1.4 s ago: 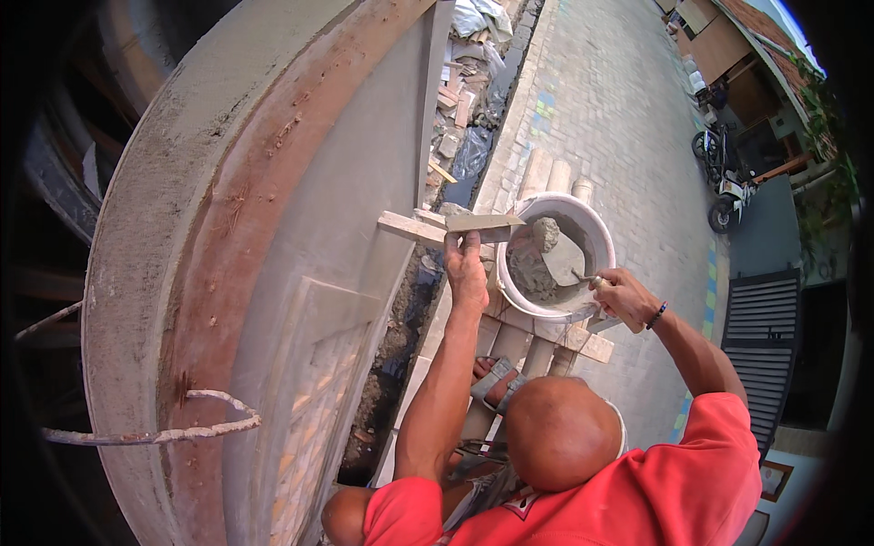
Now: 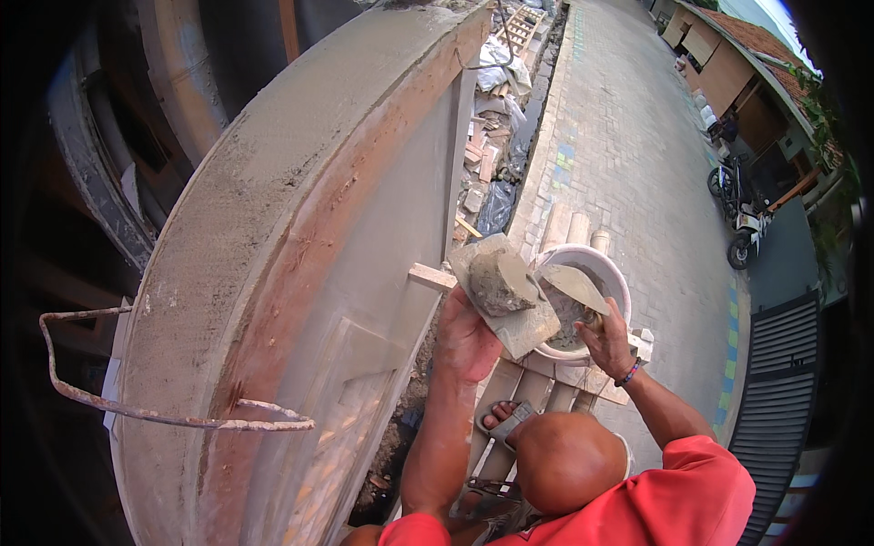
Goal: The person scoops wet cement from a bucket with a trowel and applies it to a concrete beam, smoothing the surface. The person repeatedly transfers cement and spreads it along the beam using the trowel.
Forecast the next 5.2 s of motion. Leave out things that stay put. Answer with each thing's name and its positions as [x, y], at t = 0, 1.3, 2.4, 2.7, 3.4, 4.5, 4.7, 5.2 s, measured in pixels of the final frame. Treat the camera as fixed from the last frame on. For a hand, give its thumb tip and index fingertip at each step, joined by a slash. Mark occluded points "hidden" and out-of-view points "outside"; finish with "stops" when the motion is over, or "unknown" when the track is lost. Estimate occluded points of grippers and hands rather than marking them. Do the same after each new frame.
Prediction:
pointed metal trowel with wooden handle: [583, 298] [602, 311] stops
rectangular wooden plastering float: [505, 296] [539, 255] [424, 19] [408, 36] [442, 41] [495, 61] [460, 38] [372, 110]
left hand: [477, 295]/[495, 260] [488, 261]/[482, 233] [139, 338]/[126, 333] [147, 360]/[143, 364] [161, 377]/[155, 370] [169, 381]/[158, 366] [167, 375]/[158, 360] [164, 381]/[156, 364]
right hand: [579, 327]/[588, 307] [556, 262]/[519, 259] [438, 23]/[435, 8] [425, 46]/[419, 31] [461, 40]/[456, 28] [499, 58]/[512, 51] [468, 34]/[476, 29] [398, 107]/[398, 92]

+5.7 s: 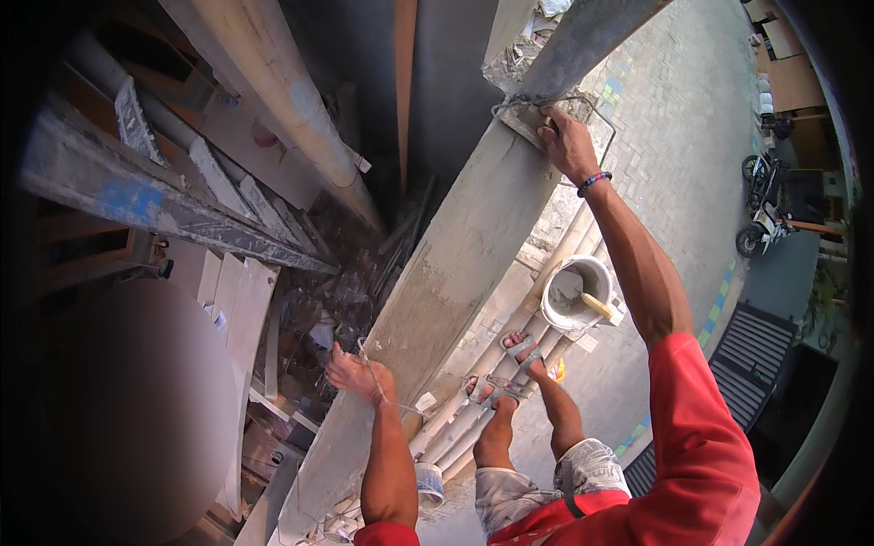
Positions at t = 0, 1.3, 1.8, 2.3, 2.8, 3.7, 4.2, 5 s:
rectangular wooden plastering float: [529, 124] [443, 330] [469, 279] [537, 313] [516, 211] [578, 204] [530, 175] [557, 161]
right hand: [545, 129]/[543, 113] [461, 333]/[455, 314] [485, 297]/[488, 280] [544, 328]/[544, 312] [529, 226]/[532, 207] [584, 215]/[591, 195] [542, 183]/[546, 161] [564, 166]/[569, 148]

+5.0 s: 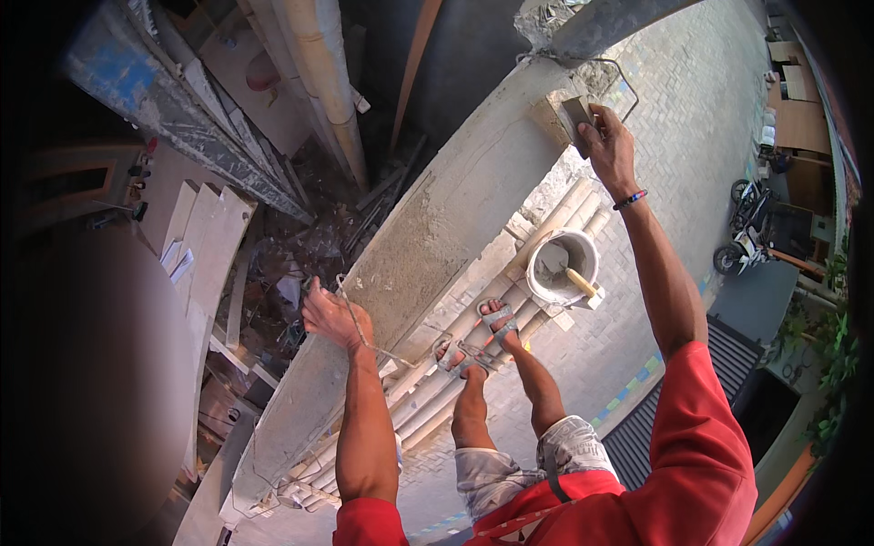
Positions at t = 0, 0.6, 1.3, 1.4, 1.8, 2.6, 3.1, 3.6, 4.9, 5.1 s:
rectangular wooden plastering float: [575, 120] [564, 99] [497, 141] [537, 88] [412, 259] [437, 281] [598, 149] [532, 245] [479, 257] [466, 219]
left hand: [326, 292]/[316, 279] [326, 291]/[315, 277] [326, 289]/[314, 282] [328, 286]/[316, 279] [326, 286]/[315, 279] [322, 280]/[311, 273] [292, 327]/[276, 326] [301, 321]/[285, 320] [307, 318]/[294, 314] [305, 319]/[293, 315]
right hand: [582, 126]/[589, 111] [573, 105]/[579, 89] [512, 150]/[515, 129] [542, 99]/[546, 82] [441, 256]/[432, 233] [463, 283]/[457, 258] [607, 154]/[600, 144] [544, 241]/[533, 227] [499, 268]/[495, 254] [490, 233]/[486, 214]

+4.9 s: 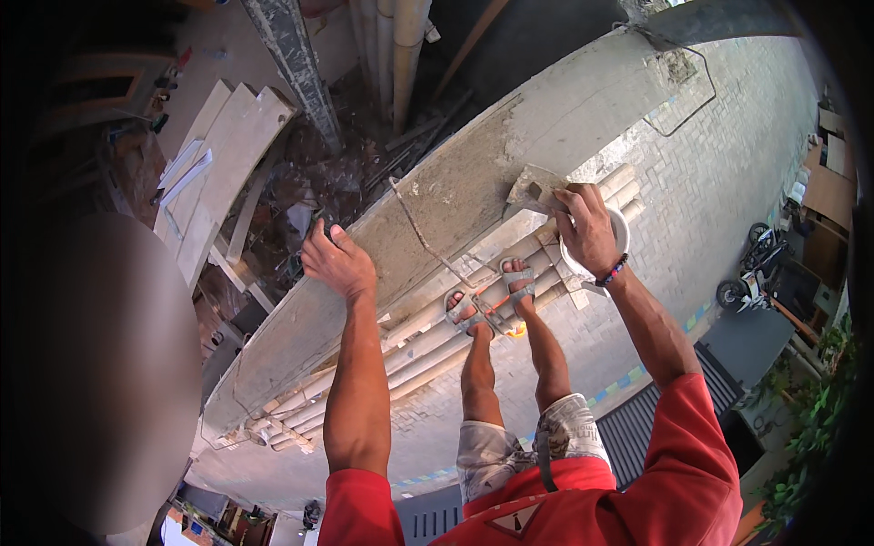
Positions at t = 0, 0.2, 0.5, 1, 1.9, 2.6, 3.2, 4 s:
rectangular wooden plastering float: [542, 195] [536, 154] [607, 195] [579, 115] [514, 172] [627, 112] [502, 208] [505, 170]
right hand: [559, 212]/[560, 196] [557, 175]/[559, 155] [603, 215]/[615, 199] [593, 138]/[600, 121] [540, 184]/[546, 162] [632, 119]/[640, 109] [530, 207]/[530, 182] [522, 188]/[525, 163]

